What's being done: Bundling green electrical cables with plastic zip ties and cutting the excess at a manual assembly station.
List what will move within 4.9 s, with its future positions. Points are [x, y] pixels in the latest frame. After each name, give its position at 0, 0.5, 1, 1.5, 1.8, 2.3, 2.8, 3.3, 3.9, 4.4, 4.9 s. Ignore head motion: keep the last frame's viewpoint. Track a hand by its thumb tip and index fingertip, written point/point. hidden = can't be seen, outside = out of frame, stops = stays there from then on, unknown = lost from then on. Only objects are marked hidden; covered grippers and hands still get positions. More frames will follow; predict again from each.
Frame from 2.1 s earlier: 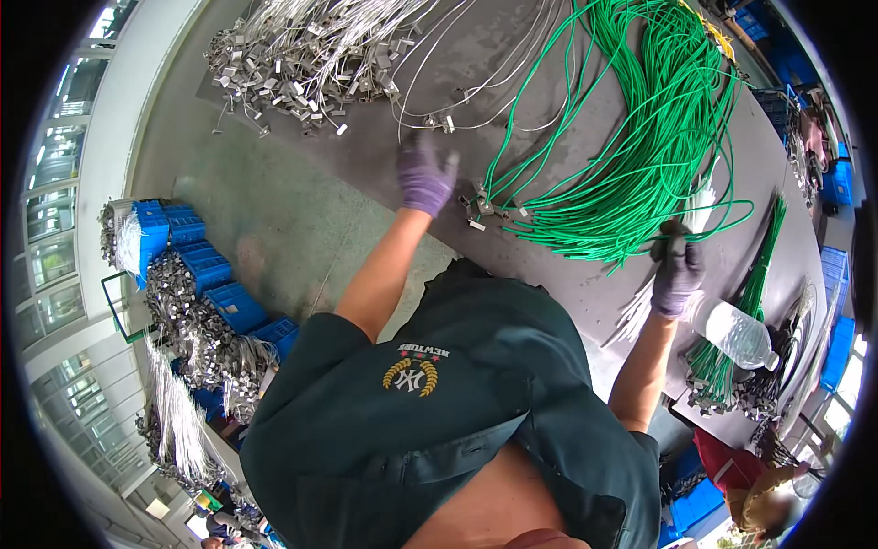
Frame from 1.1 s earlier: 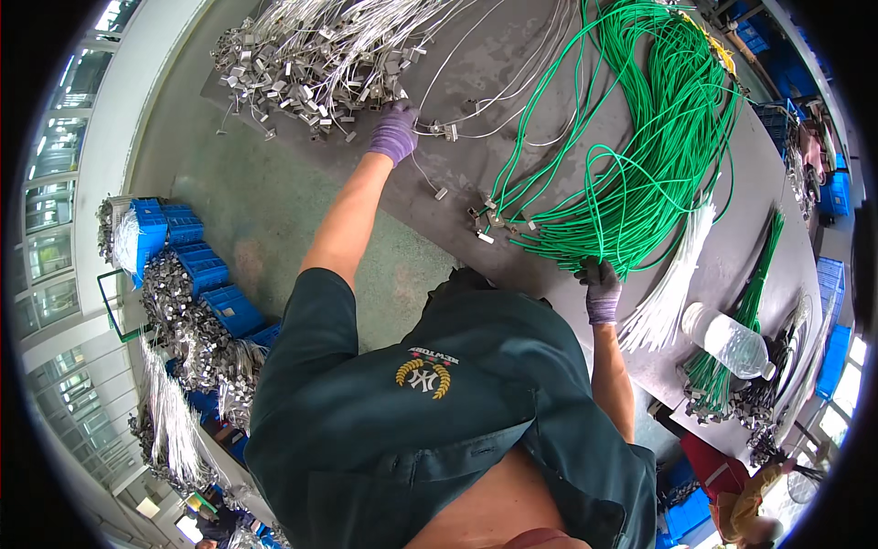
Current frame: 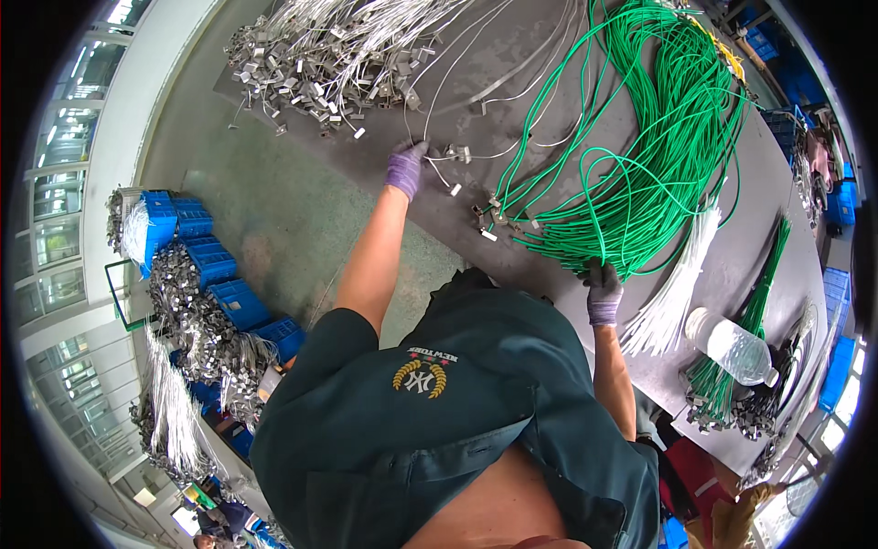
few silver wires with metal end tabs: [453, 80] [463, 91] [457, 78] [457, 96] [470, 111] [439, 217] [441, 222] [442, 201] [465, 192] stops
small bunch of green cable sleeves: [598, 154] [587, 149] [566, 134] [555, 127] [556, 125] [581, 90] [595, 71] [556, 101] [601, 87] [594, 81] [596, 79]
left hand: [427, 142]/[430, 140] [433, 152]/[433, 156] [425, 132]/[434, 142] [429, 159]/[445, 173] [465, 208]/[466, 220] [381, 348]/[382, 343] [388, 332]/[390, 331] [430, 267]/[436, 269] [433, 282]/[438, 285] [424, 285]/[432, 289] [428, 289]/[435, 292]
right hand: [595, 263]/[591, 265] [581, 265]/[582, 264] [540, 231]/[530, 233] [483, 178]/[478, 185] [476, 145]/[466, 145] [512, 82]/[508, 85] [528, 63]/[521, 65] [474, 109]/[461, 110] [531, 65]/[523, 70] [517, 74]/[508, 79] [518, 82]/[512, 89]

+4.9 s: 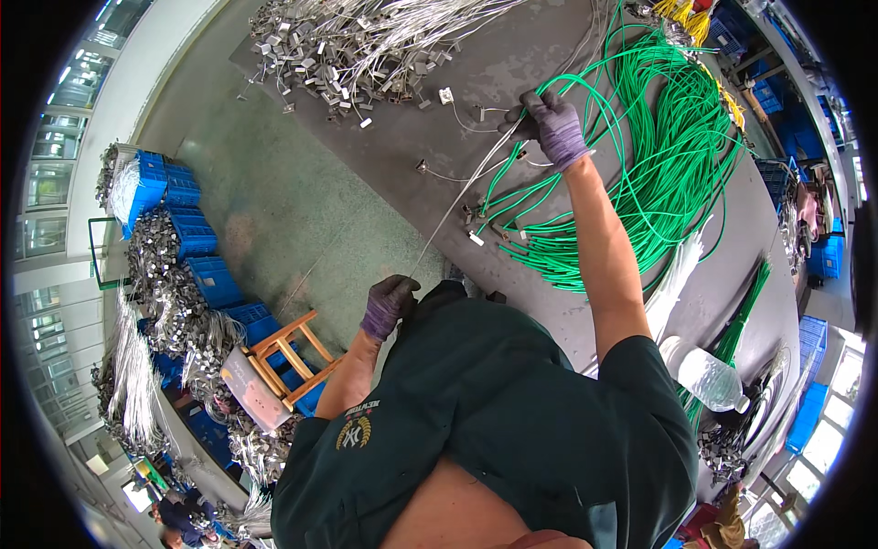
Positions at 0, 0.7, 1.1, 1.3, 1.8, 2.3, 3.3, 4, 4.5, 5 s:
few silver wires with metal end tabs: [460, 195] [439, 239] [432, 244] [422, 255] [390, 267] [385, 240] [449, 229] [462, 222] [450, 226] [451, 225]
small bunch of green cable sleeves: [601, 103] [560, 106] [556, 116] [550, 121] [544, 110] [412, 72] [565, 104] [585, 122] [594, 144] [586, 130]
left hand: [410, 283]/[416, 288] [420, 275]/[422, 281] [417, 274]/[422, 279] [413, 279]/[419, 284] [387, 275]/[393, 280] [390, 248]/[399, 252] [415, 260]/[423, 260] [440, 256]/[445, 257] [437, 251]/[430, 258] [441, 240]/[437, 238]
right hand: [528, 95]/[521, 102] [450, 218]/[455, 225] [475, 196]/[478, 203] [476, 185]/[480, 197] [450, 175]/[458, 188] [383, 127]/[401, 132] [593, 74]/[581, 74] [619, 93]/[610, 91] [527, 168]/[525, 169] [520, 153]/[512, 158]

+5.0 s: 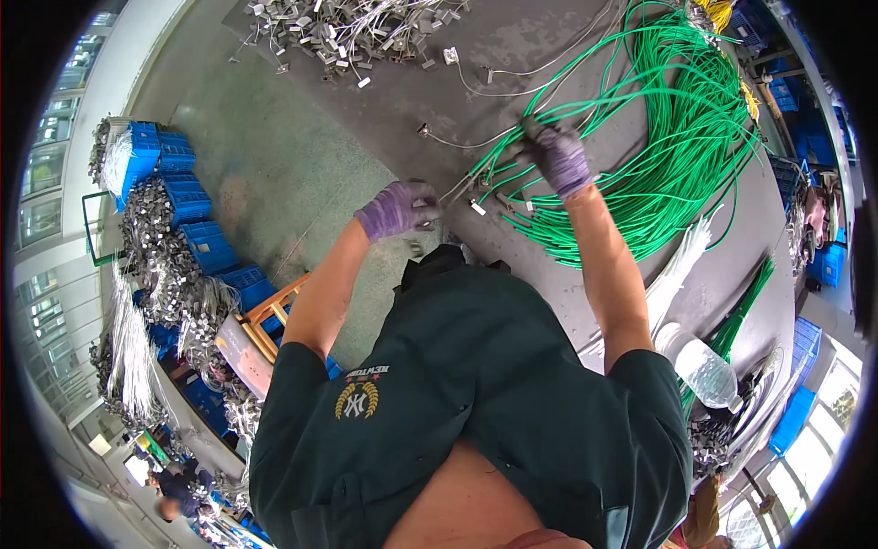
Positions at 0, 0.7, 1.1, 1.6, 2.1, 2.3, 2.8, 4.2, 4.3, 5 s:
few silver wires with metal end tabs: [453, 192] [436, 187] [432, 188] [424, 197] [419, 200] [416, 202] hidden hidden hidden hidden
small bunch of green cable sleeves: [604, 103] [586, 120] [584, 131] [572, 130] [585, 151] [577, 141] [610, 154] [607, 176] [611, 180] hidden
left hand: [441, 208]/[437, 205] [411, 187]/[419, 177] [413, 179]/[403, 185] [400, 176]/[410, 170] [420, 175]/[418, 176] [439, 199]/[429, 185] [507, 178]/[503, 160] [522, 182]/[520, 166] [546, 190]/[545, 174] [630, 237]/[621, 232]
right hand: [531, 121]/[522, 125] [512, 135]/[503, 137] [508, 144]/[503, 146] [484, 157]/[484, 166] [497, 164]/[493, 157] [631, 121]/[602, 102] [661, 189]/[655, 191] [686, 260]/[680, 254] [691, 260]/[684, 255] [637, 216]/[630, 214]

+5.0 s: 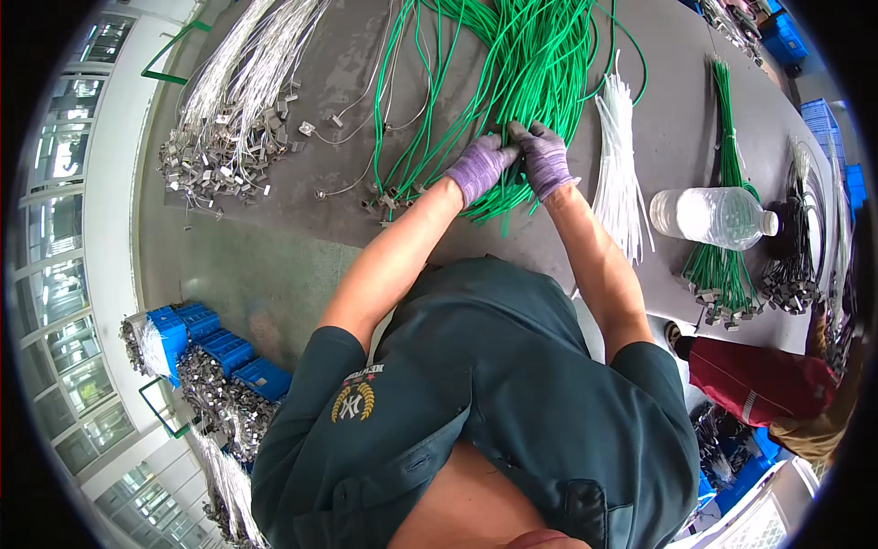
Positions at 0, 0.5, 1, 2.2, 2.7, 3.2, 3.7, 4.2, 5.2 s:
thick handful of green cable sleeves: [528, 96] [518, 141] [537, 33] [481, 48] [474, 59] [472, 64] [471, 55] [469, 54] [483, 57]
left hand: [521, 148]/[516, 152] [409, 237]/[404, 230] [436, 209]/[437, 201] [454, 113]/[456, 123] [452, 131]/[448, 133] [453, 158]/[443, 164] [434, 135]/[438, 144] [432, 138]/[436, 148] [471, 189]/[469, 169]
right hand: [512, 126]/[510, 130] [587, 57]/[577, 57] unknown

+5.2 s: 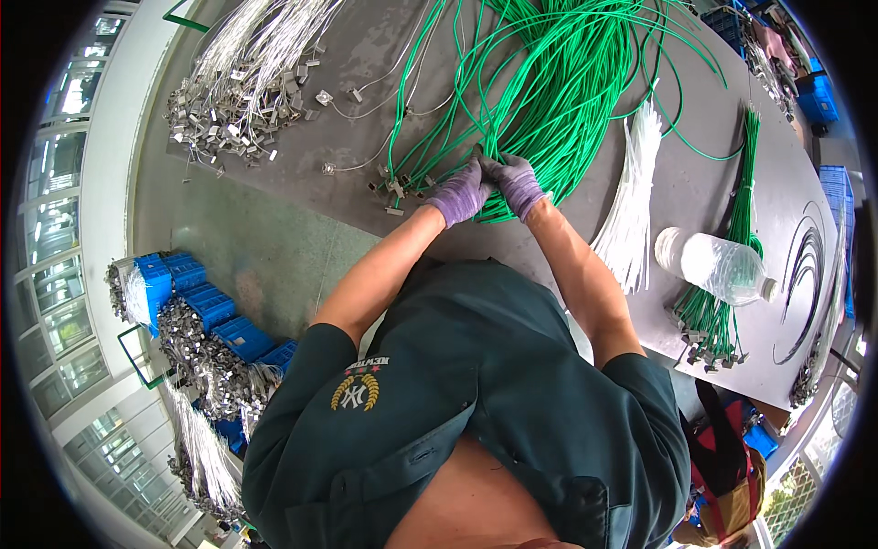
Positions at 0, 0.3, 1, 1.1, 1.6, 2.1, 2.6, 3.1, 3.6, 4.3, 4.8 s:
thick handful of green cable sleeves: [521, 58] [523, 58] [520, 58] [519, 59] [511, 58] [504, 59] [499, 56] [497, 54] [497, 43] [502, 44] [470, 63]
few silver wires with metal end tabs: [391, 133] [391, 133] [391, 133] [391, 133] [391, 133] [391, 133] [391, 133] [391, 133] [412, 99] [402, 93] [398, 89]
left hand: [483, 188]/[484, 168] [484, 151]/[473, 151] [492, 165]/[486, 175] [491, 166]/[485, 176] [477, 176]/[471, 178] [474, 184]/[469, 188] [467, 201]/[463, 206] [429, 195]/[421, 184] [418, 139]/[408, 123] [353, 156]/[353, 147] [346, 182]/[347, 179]
right hand: [482, 160]/[484, 157] [483, 163]/[490, 154] [498, 173]/[494, 163] [495, 175]/[490, 163] [489, 177]/[482, 171] [484, 179]/[482, 174] [467, 158]/[464, 152] [481, 150]/[477, 146] [496, 165]/[492, 165] [503, 165]/[501, 160] [402, 167]/[407, 167]

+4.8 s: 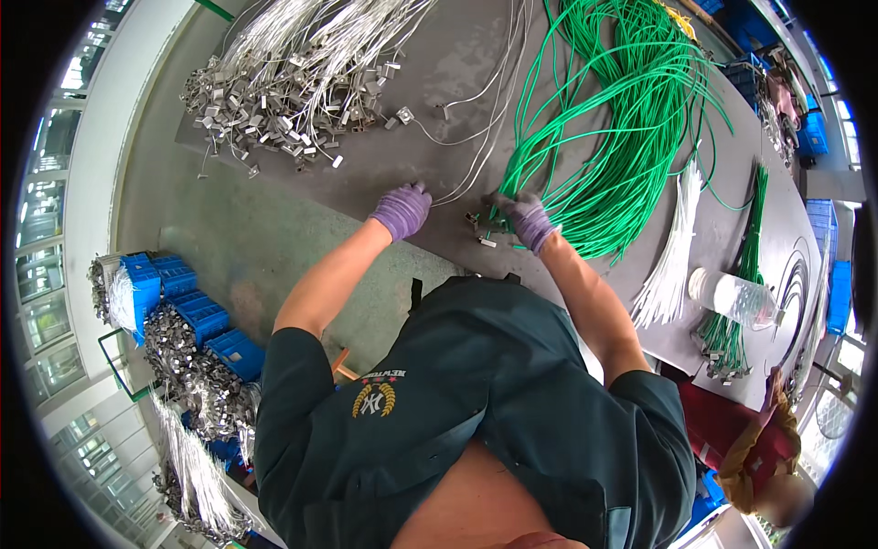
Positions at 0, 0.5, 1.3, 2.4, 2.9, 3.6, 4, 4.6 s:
thick handful of green cable sleeves: [576, 110] [561, 64] [533, 92] [587, 30] [585, 30] [585, 27] [583, 26] [548, 64]
few silver wires with metal end tabs: [497, 117] [442, 187] [432, 175] [456, 141] [454, 142] [451, 142] [447, 148] [448, 166]
left hand: [422, 204]/[421, 200] [373, 335]/[368, 336] [412, 245]/[417, 247] [403, 266]/[407, 267] [400, 267]/[404, 268] [398, 270]/[401, 272] [395, 270]/[400, 274] [412, 276]/[413, 276]
right hand: [496, 198]/[495, 198] [486, 59]/[479, 62] [441, 132]/[434, 137] [545, 28]/[540, 34] [553, 25]/[541, 32] [542, 27]/[533, 34] [543, 31]/[530, 30] [472, 113]/[466, 117]

